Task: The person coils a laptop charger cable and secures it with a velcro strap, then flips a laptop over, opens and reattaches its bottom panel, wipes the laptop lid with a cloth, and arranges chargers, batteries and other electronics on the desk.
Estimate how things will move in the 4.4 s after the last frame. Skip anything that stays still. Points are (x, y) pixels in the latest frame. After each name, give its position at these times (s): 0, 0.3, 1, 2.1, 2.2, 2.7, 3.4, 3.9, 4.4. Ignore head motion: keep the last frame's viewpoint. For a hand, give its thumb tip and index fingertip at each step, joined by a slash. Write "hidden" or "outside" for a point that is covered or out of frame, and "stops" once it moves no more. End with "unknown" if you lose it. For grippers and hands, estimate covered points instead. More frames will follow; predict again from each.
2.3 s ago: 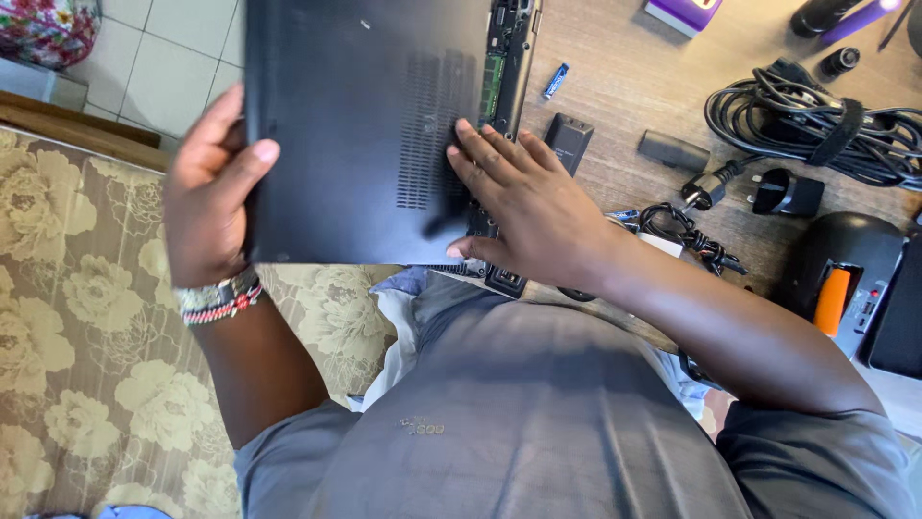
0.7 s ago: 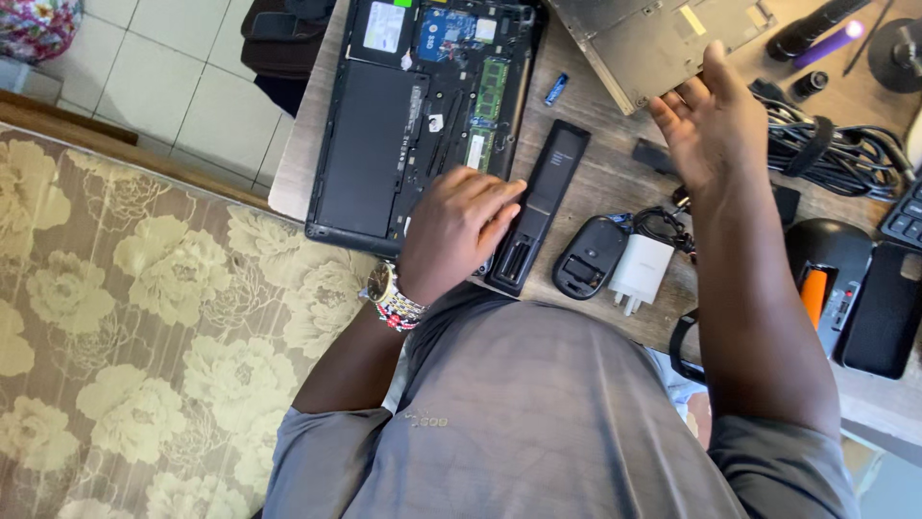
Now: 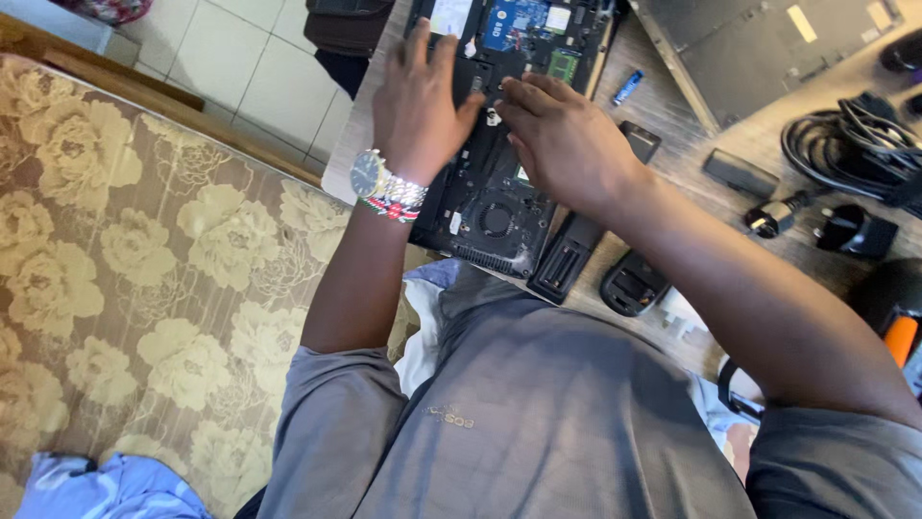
black laptop bottom panel: (764, 43) (764, 43) (764, 43) (764, 43) (764, 43) (791, 35) outside outside outside
flat black laptop battery: (425, 137) (409, 133) (416, 127) (884, 139) (914, 140) outside outside outside outside
left hand: (477, 98)/(450, 31) (480, 80)/(451, 29) (432, 45)/(421, 36) (695, 77)/(720, 39) (719, 85)/(757, 49) (755, 80)/(769, 76) (766, 81)/(782, 77) (789, 62)/(788, 65) outside
right hand: (516, 140)/(500, 99) (505, 114)/(490, 86) (466, 130)/(471, 94) (902, 159)/outside outside outside (855, 223)/outside (872, 226)/(902, 188) (879, 227)/(882, 200)

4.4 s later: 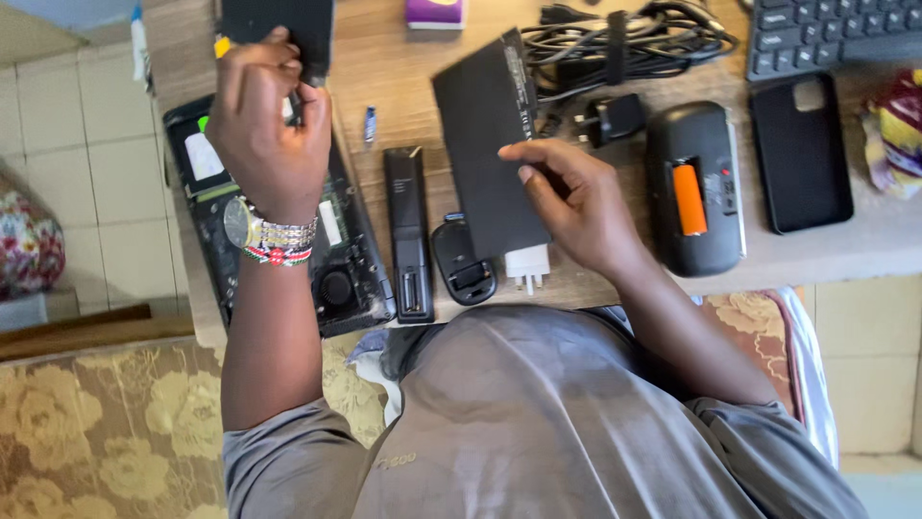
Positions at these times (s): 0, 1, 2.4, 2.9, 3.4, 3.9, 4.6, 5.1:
black laptop bottom panel: (281, 32) (146, 269) (254, 249) (255, 250) (267, 242) (267, 245) (271, 256) (280, 249)
flat black laptop battery: (490, 144) (394, 198) stops
left hand: (300, 75)/(289, 77) outside (207, 210)/(159, 189) (220, 224)/(171, 205) (241, 238)/(185, 210) (251, 244)/(197, 209) (199, 253)/(178, 229) (228, 243)/(187, 218)
right hand: (524, 172)/(509, 153) (231, 172)/(224, 111) (346, 360)/(295, 300) (367, 364)/(301, 293) (375, 318)/(318, 292) (376, 298)/(328, 285) (362, 273)/(327, 250) (374, 262)/(333, 245)

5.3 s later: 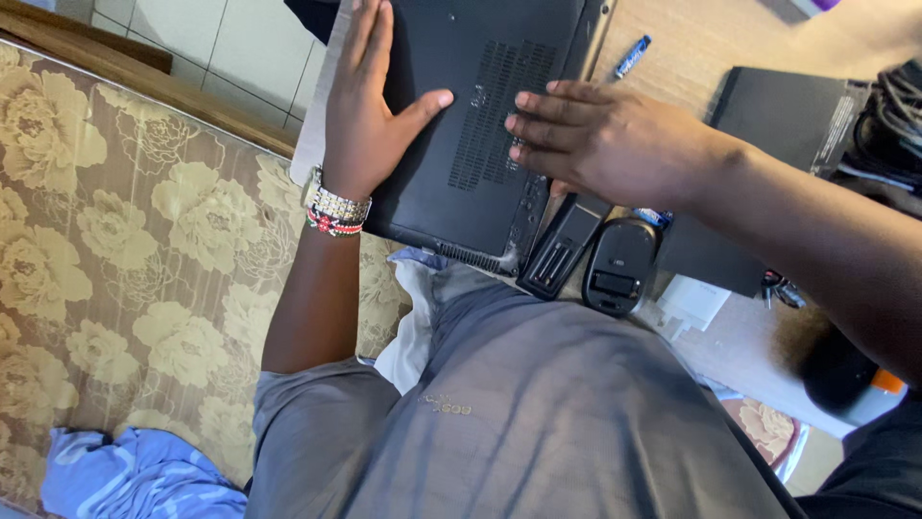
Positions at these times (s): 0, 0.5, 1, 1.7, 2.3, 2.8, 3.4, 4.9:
black laptop bottom panel: (464, 112) (467, 118) (459, 96) (469, 104) (454, 105) (438, 126) (436, 122) hidden
black HP laptop: (471, 118) (471, 118) (471, 118) (471, 118) (471, 118) (449, 150) (433, 138) (468, 182)
left hand: (445, 95)/outside (451, 102)/(393, 8) (435, 106)/outside (446, 107)/(401, 15) (459, 101)/(394, 20) (349, 141)/(301, 97) (320, 231)/(326, 219) (480, 349)/(510, 342)
right hand: (559, 192)/(510, 145) (555, 194)/(506, 142) (562, 170)/(501, 119) (569, 168)/(484, 102) (554, 175)/(489, 106) (526, 228)/(509, 154) (446, 269)/(445, 174) outside

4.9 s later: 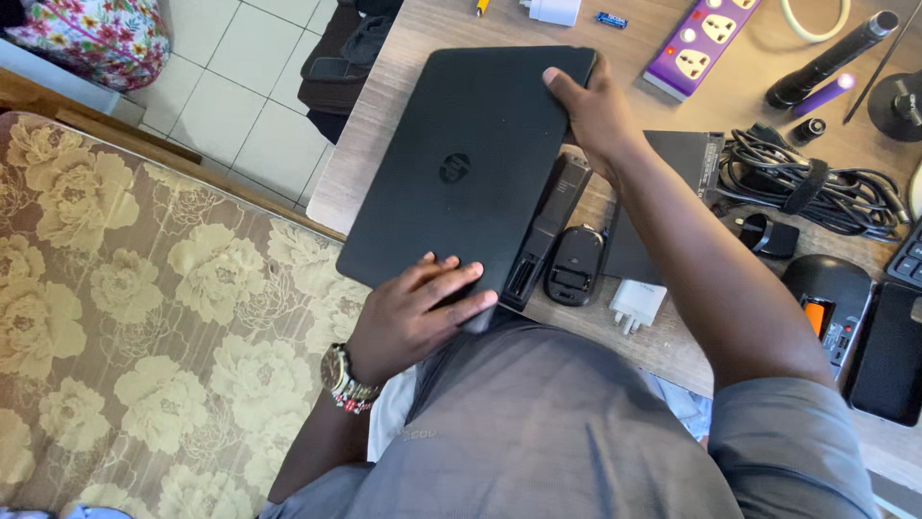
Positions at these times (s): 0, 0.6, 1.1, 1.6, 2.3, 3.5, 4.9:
black HP laptop: (461, 176) (446, 145) (453, 150) (450, 144) (450, 144) (448, 140) (443, 132)
maroon and yellow cloth: hidden hidden outside outside (868, 188) (416, 185) (480, 112)
left hand: (468, 316)/(491, 296) (447, 276)/(487, 263) (470, 297)/(499, 268) (668, 317)/(700, 266) (532, 252)/(519, 201) (470, 274)/(449, 256) (253, 219)/(275, 216)
right hand: (553, 74)/(572, 55) (530, 85)/(560, 54) (522, 94)/(564, 56) (894, 267)/outside (860, 222)/outside (471, 170)/(450, 157) (517, 164)/(499, 135)

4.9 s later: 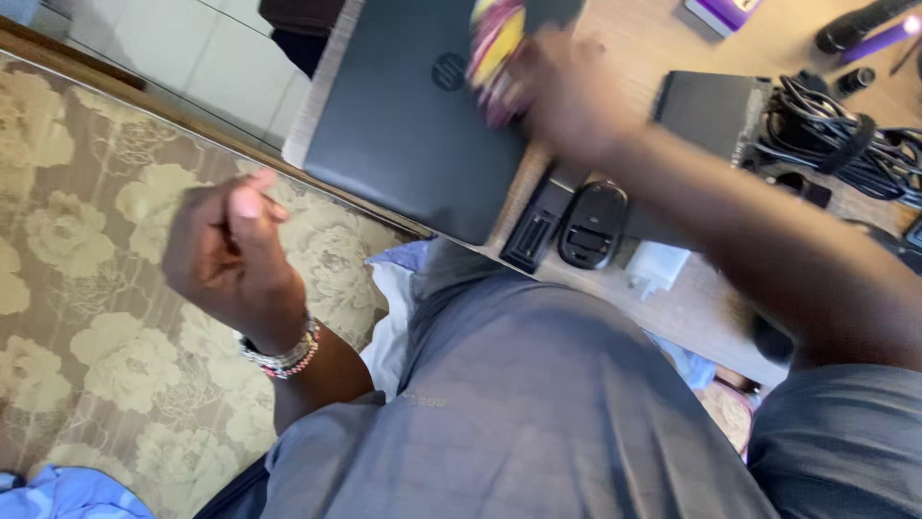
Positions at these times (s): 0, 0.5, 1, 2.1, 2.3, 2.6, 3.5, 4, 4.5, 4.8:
flat black laptop battery: (699, 144) (699, 144) (699, 144) (699, 144) (699, 144) (699, 144) (699, 144) (699, 144) (699, 144) (718, 148)
maroon and yellow cloth: (497, 55) (604, 252) outside outside outside outside outside outside outside hidden
coiled black charger cable: (847, 141) (847, 141) (847, 141) outside outside outside (471, 65) (461, 89) (504, 104) (504, 104)
black plug adapter: (782, 197) (782, 197) (782, 197) (782, 197) (782, 197) (782, 197) (845, 216) (799, 213) (788, 213) (795, 215)
black speaker with orange battery: (830, 297) (830, 297) (830, 297) (830, 297) (830, 297) (830, 297) (834, 325) (903, 305) stops
left hand: (245, 187)/(271, 182) (504, 183)/(508, 160) (761, 240)/(775, 194) (880, 181)/outside outside outside (493, 84)/outside (483, 117)/outside (655, 171)/(653, 87) (722, 214)/(733, 134)
right hand: (537, 118)/(517, 83) (663, 286)/(668, 229) outside (834, 290)/(858, 243) (816, 290)/(839, 243) (793, 280)/(814, 236) (880, 241)/outside (854, 239)/(859, 189) (818, 235)/(820, 189) (772, 216)/(808, 163)

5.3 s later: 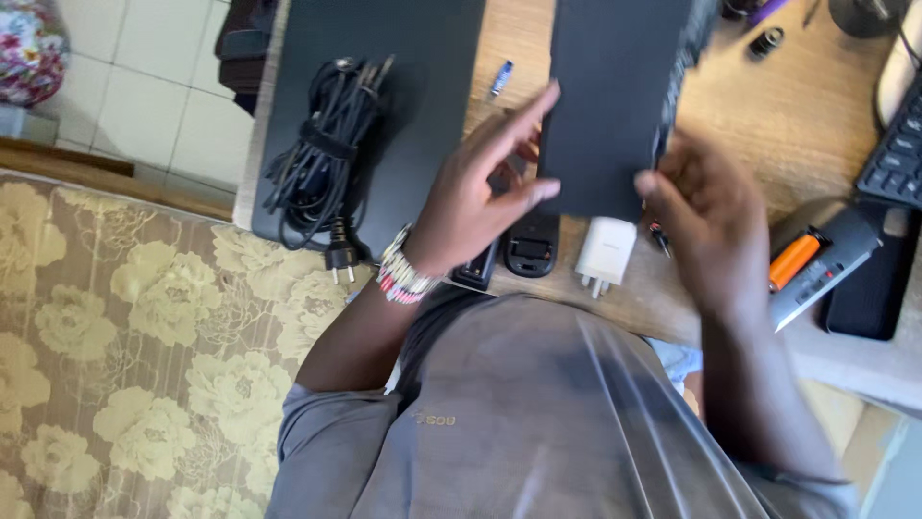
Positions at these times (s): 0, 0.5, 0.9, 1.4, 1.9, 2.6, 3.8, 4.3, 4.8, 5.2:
flat black laptop battery: (619, 94) (451, 123) (379, 135) (370, 153) (378, 126) (378, 126) (378, 126) (378, 126) (378, 126) hidden
coiled black charger cable: (329, 147) (336, 122) (302, 113) (334, 134) stops
black wireless mouse: (532, 242) (532, 242) (532, 242) (532, 242) (532, 242) (555, 222) (531, 236) stops
left hand: (562, 195)/(546, 93) (347, 162)/(293, 68) (315, 152)/(254, 57) (359, 164)/(299, 80) (487, 177)/(467, 134) (565, 243)/(568, 200) (511, 185)/(531, 142) (517, 183)/(524, 142) unknown
right hand: (638, 186)/(670, 122) (492, 192)/(509, 98) (420, 200)/(409, 139) (398, 226)/(376, 172) (601, 176)/(600, 153) (586, 173)/(582, 157) unknown

